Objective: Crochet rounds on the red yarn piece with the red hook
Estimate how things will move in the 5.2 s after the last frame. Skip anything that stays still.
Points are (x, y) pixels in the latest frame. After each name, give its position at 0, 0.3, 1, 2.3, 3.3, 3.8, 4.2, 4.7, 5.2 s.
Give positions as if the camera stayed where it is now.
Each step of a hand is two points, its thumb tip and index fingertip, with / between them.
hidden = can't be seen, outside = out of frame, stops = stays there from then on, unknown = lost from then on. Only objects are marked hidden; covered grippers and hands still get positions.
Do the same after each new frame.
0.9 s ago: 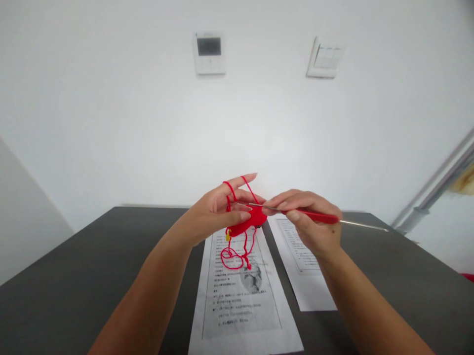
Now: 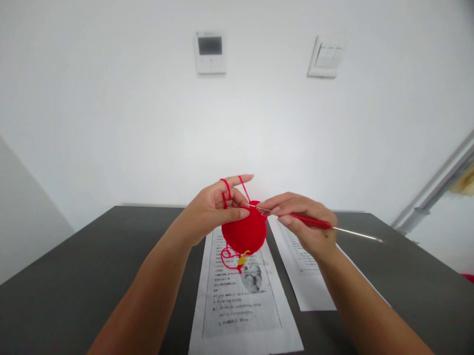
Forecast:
red crocheted round piece with yellow stitch marker: (244, 231) (240, 233) (242, 232) (243, 227) (248, 222) (252, 219) (253, 216) (251, 215) (247, 216)
red-handled metal crochet hook: (310, 221) (310, 215) (315, 227) (284, 238) (289, 240) (287, 239) (286, 236) stops
left hand: (253, 211)/(252, 178) (251, 213)/(251, 181) (252, 215)/(252, 192) (246, 211)/(252, 193) (260, 205)/(245, 174) (260, 201)/(246, 176) (262, 200)/(241, 172) (258, 200)/(236, 166) (250, 202)/(237, 167)
right hand: (276, 220)/(271, 216) (283, 217)/(278, 216) (278, 220)/(265, 226) (255, 223)/(249, 227) (269, 239)/(256, 217) (267, 235)/(258, 211) (264, 228)/(257, 207) (262, 222)/(255, 210) (262, 219)/(253, 212)

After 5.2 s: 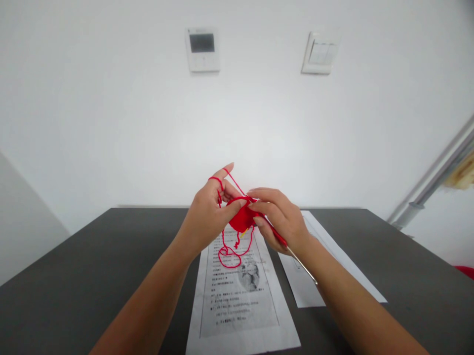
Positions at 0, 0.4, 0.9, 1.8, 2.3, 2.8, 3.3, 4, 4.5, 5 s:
red crocheted round piece with yellow stitch marker: (241, 215) (236, 211) (235, 212) (236, 236) (236, 234) (235, 232) (240, 232) (246, 214) (243, 224) (233, 236)
red-handled metal crochet hook: (277, 234) (280, 235) (283, 232) (303, 203) (298, 203) (299, 231) (292, 239) (274, 234) (282, 242) (298, 226)
left hand: (244, 200)/(232, 166) (238, 196)/(228, 163) (239, 197)/(228, 166) (252, 219)/(255, 184) (250, 213)/(255, 180) (246, 212)/(250, 180) (250, 216)/(254, 187) (255, 197)/(244, 171) (250, 206)/(251, 180) (245, 221)/(258, 188)
right hand: (256, 217)/(248, 211) (258, 220)/(249, 215) (257, 221)/(247, 214) (287, 198)/(272, 209) (285, 198)/(272, 204) (268, 226)/(258, 217) (260, 229)/(246, 222) (251, 219)/(248, 210) (254, 226)/(247, 213) (266, 224)/(251, 219)

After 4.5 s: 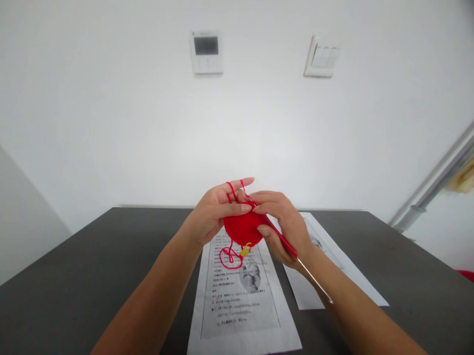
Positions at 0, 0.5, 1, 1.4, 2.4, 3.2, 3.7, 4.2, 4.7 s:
red crocheted round piece with yellow stitch marker: (245, 225) (236, 236) (236, 228) (227, 233) hidden (231, 248) (234, 244) (241, 235) (241, 231)
red-handled metal crochet hook: (284, 243) (301, 227) (305, 224) (310, 225) (322, 229) (312, 223) (301, 236) (304, 225) (304, 214)
left hand: (253, 206)/(253, 181) (248, 221)/(260, 189) (250, 211)/(258, 183) (246, 221)/(258, 185) unknown
right hand: (257, 226)/(250, 214) (269, 225)/(254, 219) (270, 222)/(256, 215) (274, 221)/(262, 220) (289, 238)/(278, 240) (286, 228)/(274, 230) (265, 235)/(255, 238) (267, 222)/(259, 225) (270, 216)/(267, 214)

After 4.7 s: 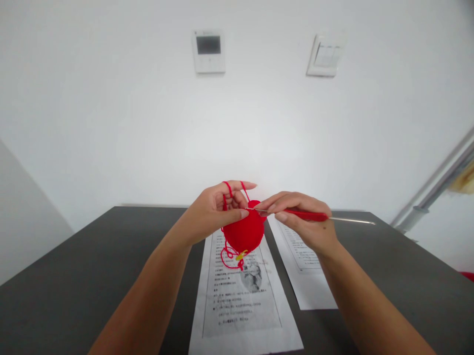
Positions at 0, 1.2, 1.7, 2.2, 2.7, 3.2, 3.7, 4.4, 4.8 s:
red crocheted round piece with yellow stitch marker: (243, 231) (244, 226) (247, 227) (247, 219) (253, 218) (253, 212) (250, 214) (248, 212) (251, 219)
red-handled metal crochet hook: (307, 215) (304, 226) (292, 229) (290, 234) (294, 237) (287, 233) (286, 229) (298, 224) (303, 224)
left hand: (250, 213)/(254, 195) (247, 210)/(254, 192) (248, 211)/(256, 192) (249, 204)/(248, 183) (262, 202)/(255, 181) (263, 196)/(250, 176) (250, 201)/(247, 178) (248, 197)/(247, 177) (250, 204)/(254, 188)
right hand: (273, 216)/(270, 214) (270, 217)/(258, 222) (263, 220)/(253, 223) (260, 219)/(254, 213) (264, 219)/(257, 215) (261, 211)/(256, 208) (261, 212)/(256, 210) (266, 213)/(259, 211) (270, 216)/(263, 217)

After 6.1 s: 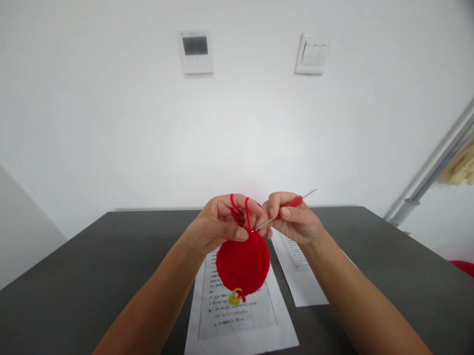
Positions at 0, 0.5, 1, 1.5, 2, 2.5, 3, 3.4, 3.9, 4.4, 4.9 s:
red crocheted round piece with yellow stitch marker: (243, 263) (237, 268) (234, 236) (235, 228) (243, 222) (235, 230) (234, 228) (233, 219) (235, 220) (219, 231) (214, 239)
red-handled metal crochet hook: (289, 207) (277, 207) (299, 229) (290, 231) (298, 222) (294, 223) (288, 222) (273, 234) (259, 243) (270, 245) (287, 234)
left hand: (258, 238)/(257, 216) (249, 242)/(249, 223) (241, 219)/(240, 206) (244, 214)/(239, 209) (237, 222)/(242, 224) (236, 214)/(240, 180) (248, 217)/(236, 167) (243, 207)/(228, 161) (247, 204)/(233, 171) (230, 215)/(238, 176) (226, 222)/(240, 178)
right hand: (281, 212)/(273, 217) (269, 204)/(266, 217) (263, 224)/(254, 224) (255, 224)/(245, 223) (263, 215)/(251, 216) (259, 219)/(248, 223) (253, 217)/(244, 219) (245, 218)/(239, 219) (238, 224)/(238, 226) (238, 229)/(231, 229) (248, 231)/(237, 231)

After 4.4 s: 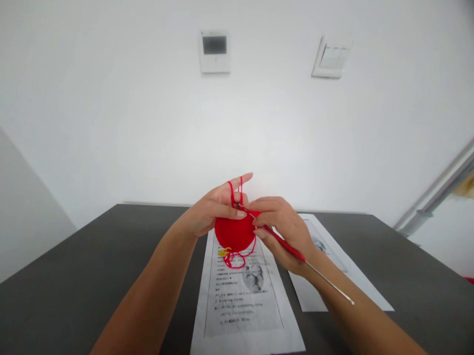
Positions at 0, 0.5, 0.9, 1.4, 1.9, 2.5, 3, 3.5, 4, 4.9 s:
red crocheted round piece with yellow stitch marker: (236, 231) (229, 237) (226, 234) (226, 235) (226, 244) (225, 247) (226, 246) (222, 244) (220, 244) (237, 243)
red-handled metal crochet hook: (289, 248) (308, 238) (315, 245) (318, 250) (327, 239) (330, 239) (336, 253) (330, 252) (331, 256) (333, 247)
left hand: (248, 215)/(252, 177) (243, 222)/(255, 179) (242, 219)/(257, 178) (244, 225)/(262, 185) (241, 232)/(276, 198) (239, 236)/(278, 204) (240, 235)/(278, 205) (238, 233)/(274, 201) (235, 232)/(274, 203) (253, 227)/(267, 181)
right hand: (255, 230)/(249, 229) (266, 232)/(257, 231) (273, 234)/(265, 235) (274, 238)/(267, 240) (288, 240)/(281, 243) (293, 243)/(286, 247) (291, 250)/(280, 257) (285, 248)/(274, 252) (285, 249)/(271, 252) (289, 244)/(279, 242)

